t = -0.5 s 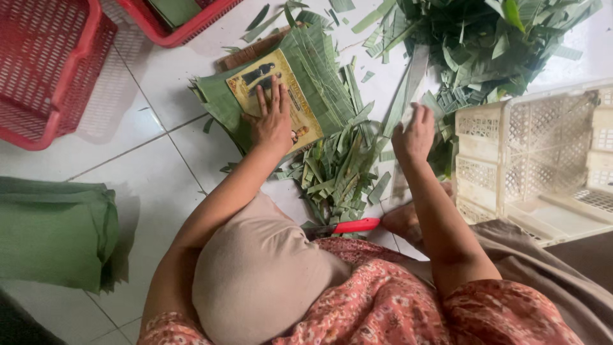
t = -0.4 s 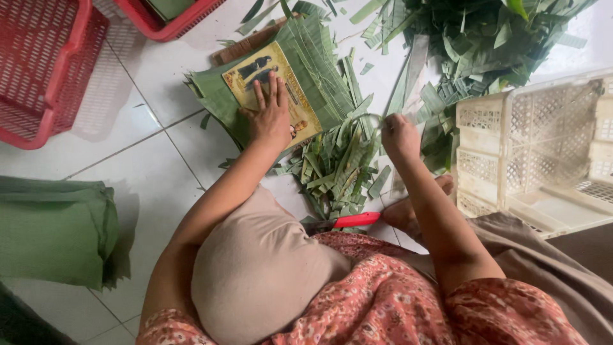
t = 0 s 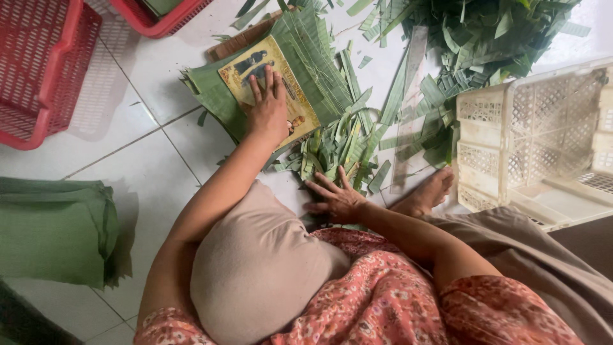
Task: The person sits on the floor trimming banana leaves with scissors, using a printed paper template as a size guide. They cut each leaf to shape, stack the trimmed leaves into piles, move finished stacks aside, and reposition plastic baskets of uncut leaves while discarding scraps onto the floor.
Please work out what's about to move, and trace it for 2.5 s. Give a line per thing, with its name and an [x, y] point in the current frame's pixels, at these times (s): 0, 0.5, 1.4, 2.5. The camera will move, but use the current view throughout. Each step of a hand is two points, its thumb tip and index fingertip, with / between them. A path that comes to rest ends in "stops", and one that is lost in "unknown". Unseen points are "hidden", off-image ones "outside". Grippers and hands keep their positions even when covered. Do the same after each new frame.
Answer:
red-handled knife: [351, 213] [355, 210] [401, 82] [318, 43]
right hand: [328, 219]/[310, 206] [353, 206]/[369, 187] [379, 55]/[389, 41] [316, 62]/[323, 56]

